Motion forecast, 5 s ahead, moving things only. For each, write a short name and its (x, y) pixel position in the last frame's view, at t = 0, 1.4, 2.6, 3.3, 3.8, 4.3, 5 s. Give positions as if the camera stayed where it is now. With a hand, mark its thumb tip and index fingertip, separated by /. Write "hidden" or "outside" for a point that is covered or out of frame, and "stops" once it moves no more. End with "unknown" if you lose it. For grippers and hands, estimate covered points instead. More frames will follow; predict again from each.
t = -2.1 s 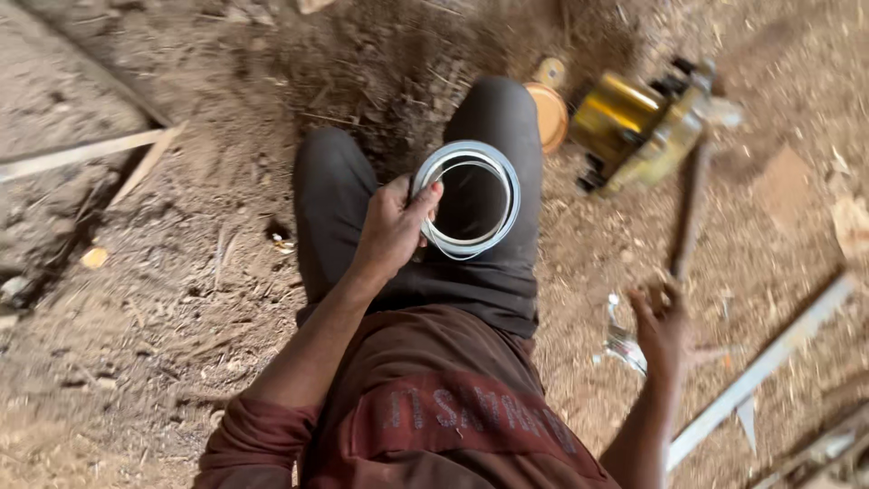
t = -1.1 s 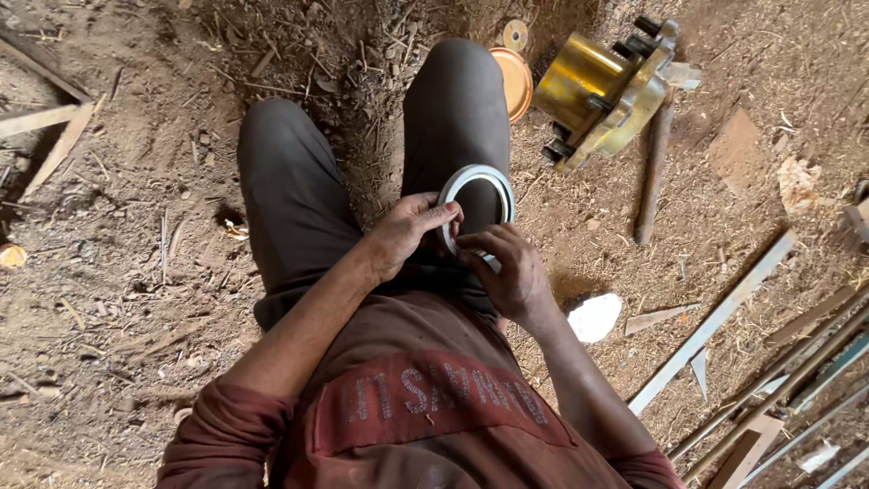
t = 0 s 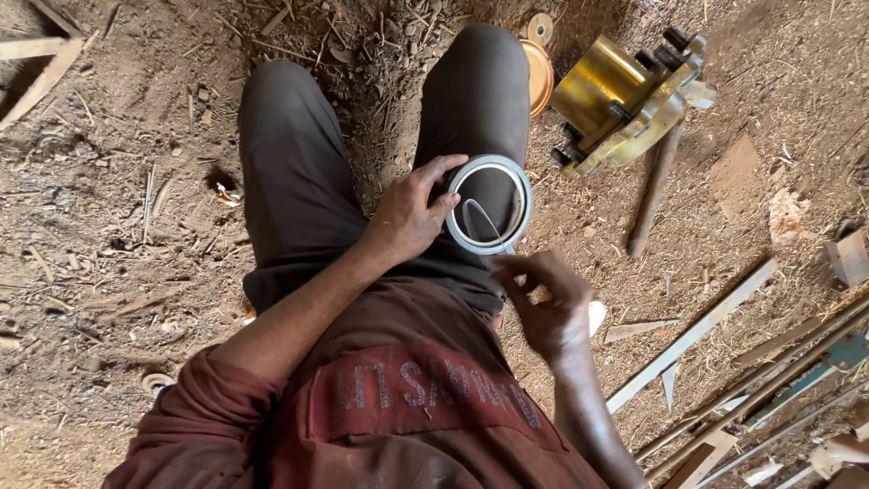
left hand: (459, 197)/(465, 159) (475, 184)/(475, 178) (463, 198)/(483, 164) (469, 189)/(491, 170) (460, 205)/(486, 168) stops
right hand: (496, 275)/(499, 268) (485, 253)/(490, 252) (509, 239)/(513, 237) (481, 231)/(472, 224) (510, 244)/(483, 241) (535, 242)/(511, 238) (532, 208)/(559, 196)

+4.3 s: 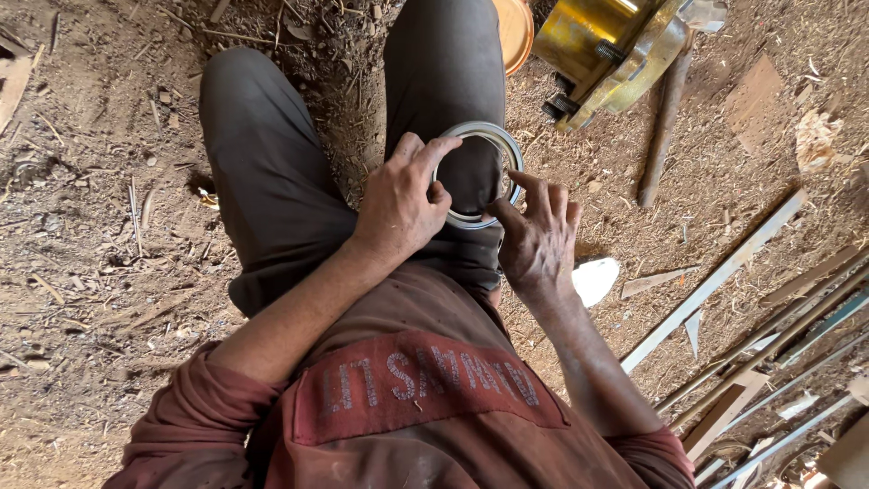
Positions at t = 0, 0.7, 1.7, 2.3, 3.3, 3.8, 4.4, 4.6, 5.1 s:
left hand: (432, 184)/(452, 136) (434, 190)/(449, 138) (436, 197)/(449, 136) (439, 204)/(459, 134) (440, 210)/(460, 128) (449, 216)/(458, 126) (460, 220)/(466, 121) stops
right hand: (522, 211)/(496, 210) (516, 175)/(542, 158) (490, 129)/(500, 128) (496, 135)/(497, 135) (492, 213)/(484, 140) (489, 210)/(500, 118) (498, 197)/(489, 180) (492, 213)/(500, 172) (498, 199)/(481, 172)

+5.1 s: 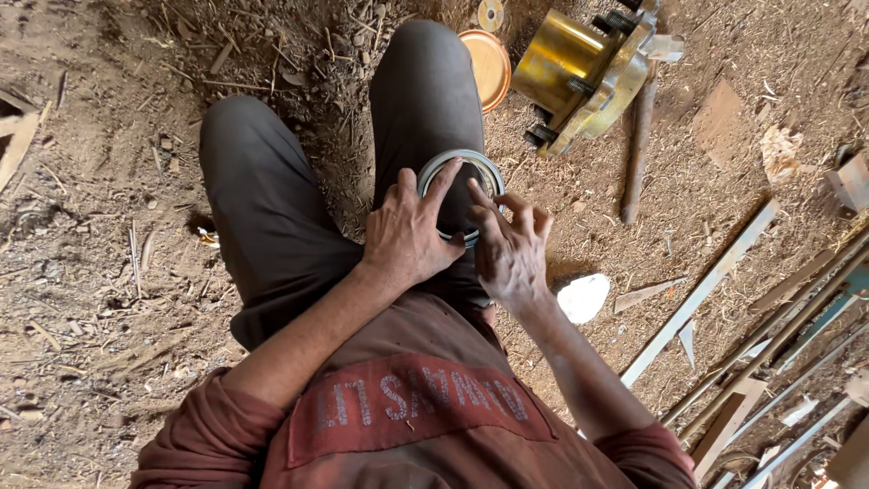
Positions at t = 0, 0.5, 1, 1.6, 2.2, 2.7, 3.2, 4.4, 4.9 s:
right hand: (491, 224)/(474, 200) (489, 199)/(494, 193) (502, 186)/(501, 171) (491, 211)/(487, 186) (493, 219)/(486, 214) (499, 224)/(488, 203) (490, 193)/(513, 159) (500, 187)/(496, 180) (496, 202)/(496, 192)

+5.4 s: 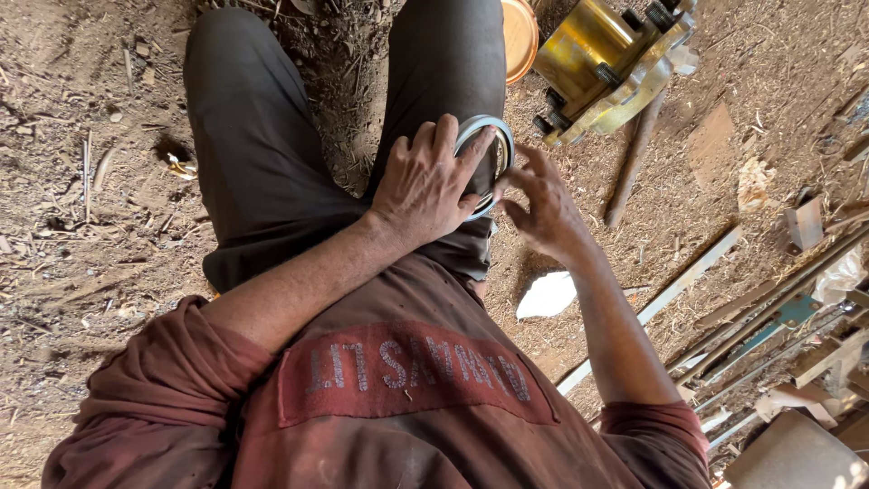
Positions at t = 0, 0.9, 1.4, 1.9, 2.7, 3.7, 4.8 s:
right hand: (499, 201)/(497, 193) (505, 208)/(489, 201) (549, 196)/(503, 182) (491, 176)/(502, 174) (502, 164)/(530, 150) (506, 178)/(522, 142) (485, 203)/(523, 127)

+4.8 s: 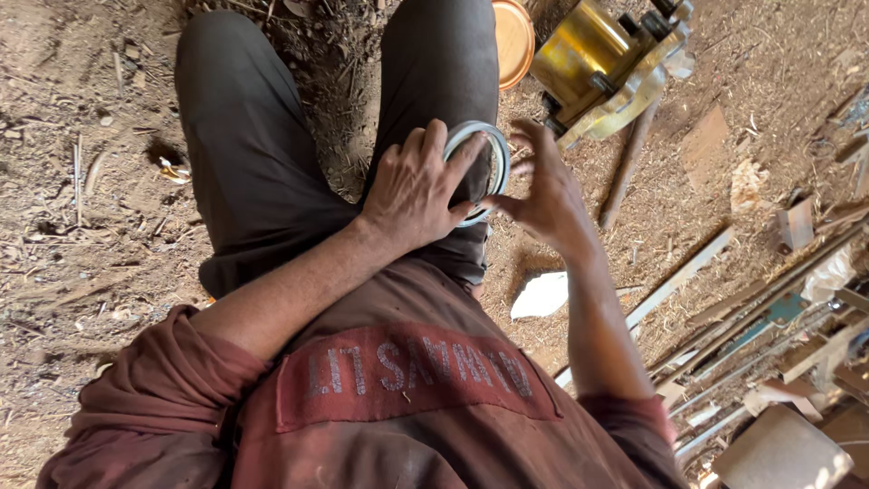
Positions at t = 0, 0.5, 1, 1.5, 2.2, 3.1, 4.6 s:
silver oil seal ring: (472, 173) (478, 167) (493, 168) (485, 178) (491, 152) (468, 174) (463, 181)
left hand: (473, 209)/(477, 127) (482, 196)/(487, 122) (463, 148)/(479, 132) (459, 163)/(459, 146) (471, 158)/(461, 148) (454, 175)/(453, 126) (459, 144)/(454, 127)
right hand: (482, 201)/(517, 125) (505, 170)/(516, 146) (522, 162)/(522, 132) (512, 159)/(512, 129) (493, 174)/(536, 149) (508, 155)/(510, 148) (508, 152)/(492, 140)

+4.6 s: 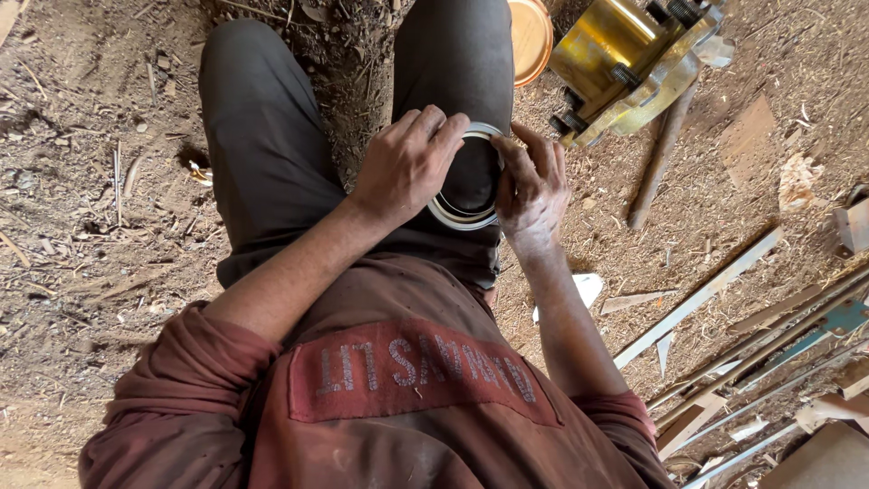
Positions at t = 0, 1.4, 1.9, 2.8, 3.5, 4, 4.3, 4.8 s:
silver oil seal ring: (468, 177) (478, 176) (480, 164) (492, 162) (485, 165) (489, 162) (503, 169) (502, 171)
left hand: (463, 139)/(457, 121) (441, 165)/(467, 151) (437, 180)/(475, 132) (463, 188)/(492, 132) (456, 186)/(488, 126) (461, 185)/(490, 130) (469, 193)/(512, 144) (460, 194)/(519, 148)
right hand: (516, 147)/(498, 134) (478, 213)/(465, 207) (488, 204)/(483, 199) (527, 149)/(542, 155) (527, 138)/(535, 138) (509, 170)/(535, 121) (502, 198)/(543, 134) (500, 203)/(547, 153)

